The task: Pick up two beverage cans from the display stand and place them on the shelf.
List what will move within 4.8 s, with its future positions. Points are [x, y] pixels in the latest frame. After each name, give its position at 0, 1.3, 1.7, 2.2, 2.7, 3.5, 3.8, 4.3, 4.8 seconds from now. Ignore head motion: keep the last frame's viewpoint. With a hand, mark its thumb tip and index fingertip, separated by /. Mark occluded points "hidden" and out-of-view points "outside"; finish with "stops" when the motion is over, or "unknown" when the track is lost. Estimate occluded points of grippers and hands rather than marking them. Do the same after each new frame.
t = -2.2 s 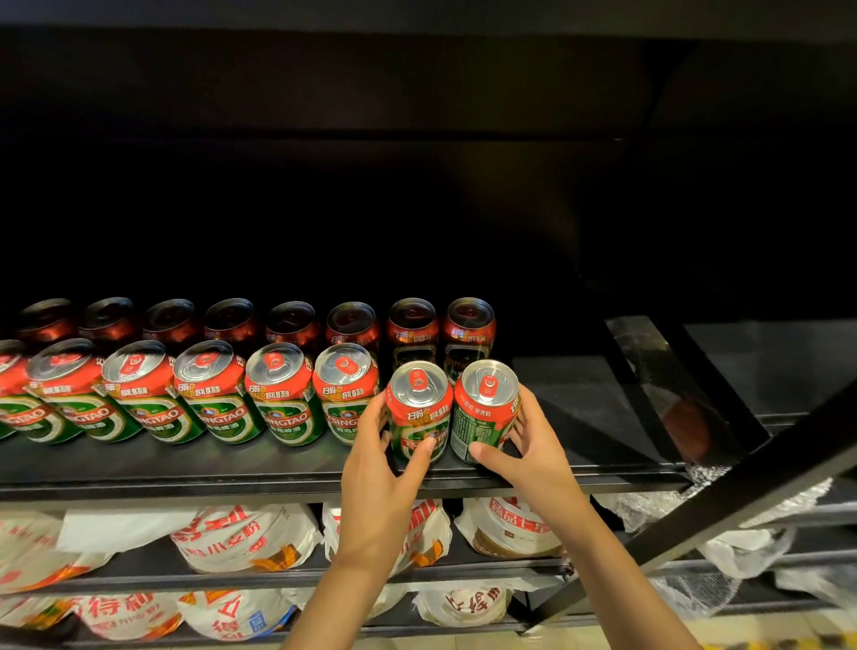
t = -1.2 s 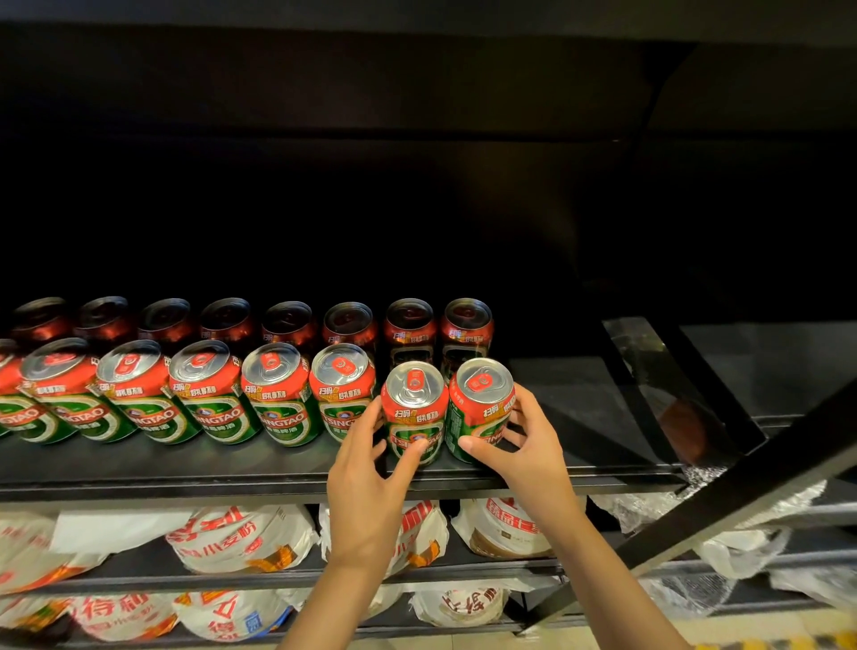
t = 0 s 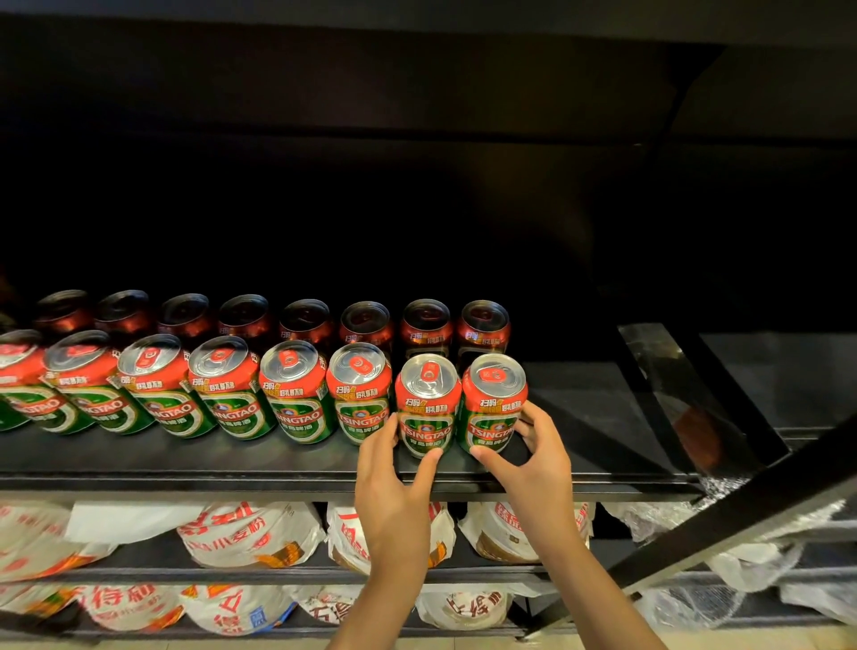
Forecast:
left hand: [436, 447]/[399, 410] [418, 474]/[397, 426] outside unknown
right hand: [473, 450]/[507, 400] [494, 464]/[523, 421] outside unknown

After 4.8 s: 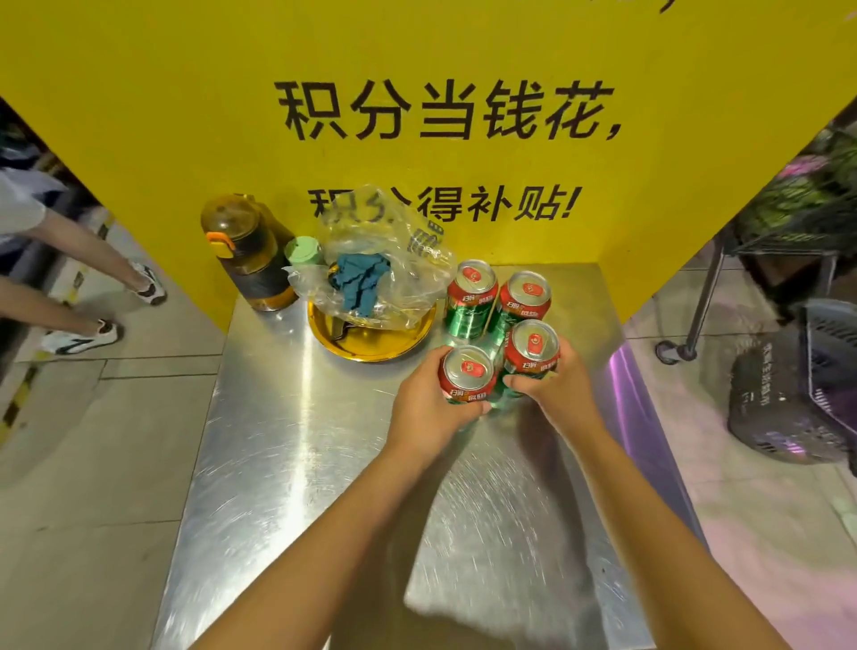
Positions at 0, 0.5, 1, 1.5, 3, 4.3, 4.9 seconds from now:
red and green beer can: [466, 379] [167, 513] outside hidden outside outside outside
red and green beer can: [529, 357] [316, 493] outside outside outside outside outside
left hand: [495, 409]/[464, 350] [173, 552]/[115, 488] unknown
right hand: [500, 386]/[522, 344] [288, 544]/[328, 463] outside unknown

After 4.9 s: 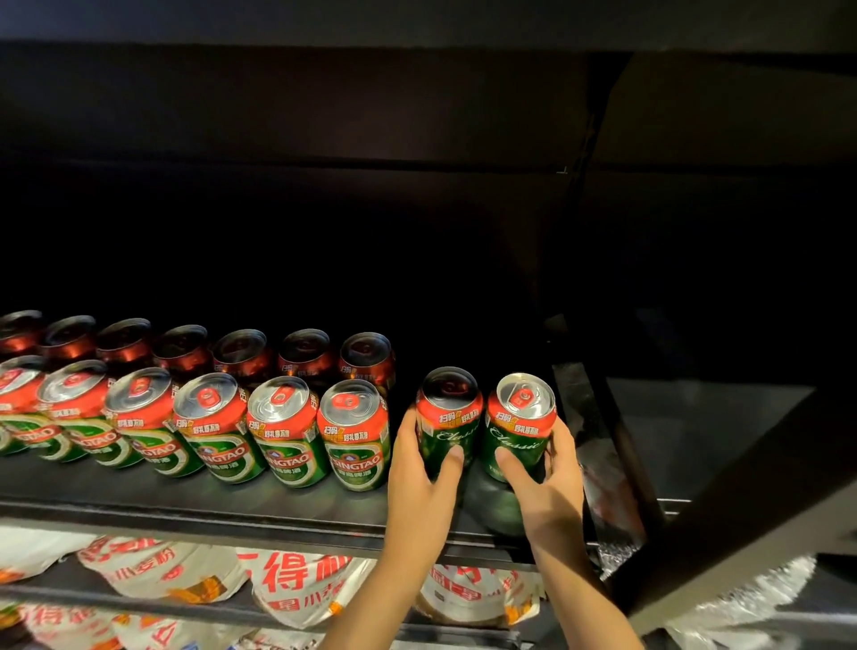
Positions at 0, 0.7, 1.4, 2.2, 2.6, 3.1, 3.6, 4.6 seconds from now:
left hand: [458, 445]/[430, 399] [459, 442]/[425, 398] [471, 449]/[437, 408] [466, 455]/[432, 406] [475, 451]/[435, 403] [477, 455]/[437, 409] [473, 455]/[434, 411] [467, 459]/[418, 412]

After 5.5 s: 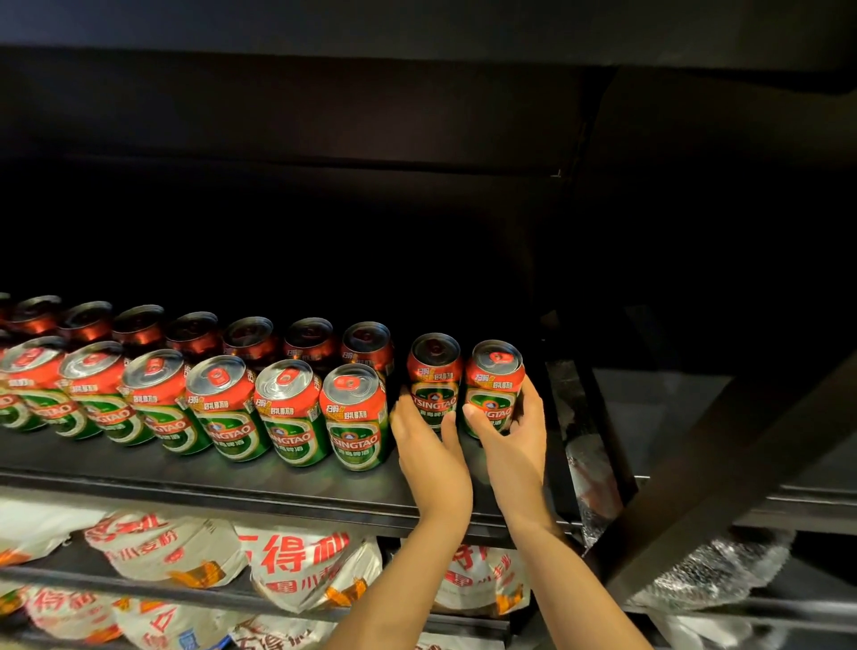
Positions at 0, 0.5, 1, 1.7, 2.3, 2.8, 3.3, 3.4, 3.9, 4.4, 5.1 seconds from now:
left hand: [445, 409]/[410, 389] [442, 403]/[415, 400] [441, 402]/[411, 396] [455, 451]/[417, 406] outside unknown
right hand: [467, 409]/[509, 370] [461, 401]/[507, 365] [466, 406]/[503, 371] [480, 427]/[515, 396] outside unknown

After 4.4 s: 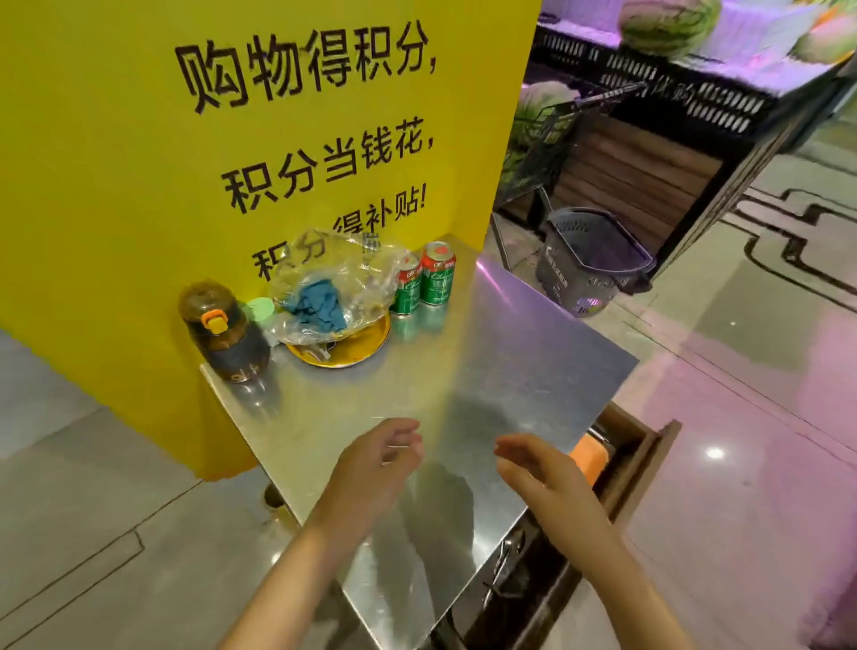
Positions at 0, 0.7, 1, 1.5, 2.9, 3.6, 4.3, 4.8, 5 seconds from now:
red and green beer can: [404, 284] [404, 284] [402, 277] [422, 286] hidden hidden hidden hidden hidden
red and green beer can: [437, 273] [437, 273] [437, 270] [457, 281] hidden hidden hidden hidden hidden
left hand: [421, 442]/[426, 426] [428, 290]/[411, 274] [422, 278]/[401, 276] [446, 293]/[420, 278] unknown
right hand: [497, 463]/[490, 443] [438, 296]/[457, 262] [431, 290]/[436, 259] [451, 300]/[455, 271] unknown

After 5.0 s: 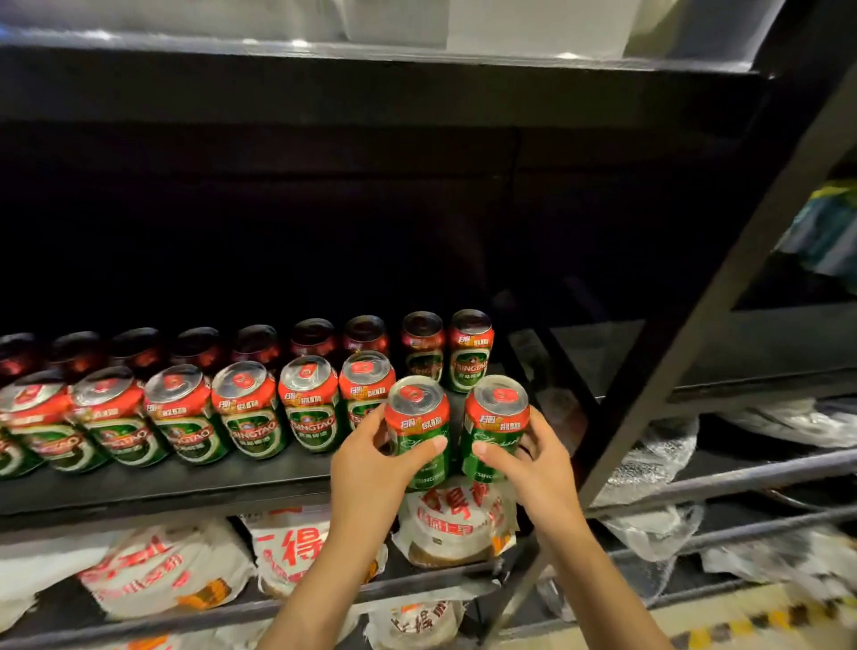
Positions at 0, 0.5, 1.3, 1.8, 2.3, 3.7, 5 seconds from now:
red and green beer can: [418, 430] [426, 415] [429, 411] [432, 413] [432, 413] [431, 406] [430, 389]
red and green beer can: [494, 426] [489, 407] [489, 399] [492, 397] [489, 399] [490, 403] [483, 384]
left hand: [444, 441]/[415, 401] [454, 426]/[413, 387] [443, 442]/[399, 393] [457, 436]/[405, 401] [468, 432]/[405, 401] [457, 426]/[402, 396] [444, 422]/[403, 407]
right hand: [471, 451]/[496, 404] [468, 428]/[498, 385] [463, 432]/[508, 389] [460, 432]/[506, 391] [461, 433]/[503, 384] [473, 435]/[496, 383] [464, 420]/[486, 375]

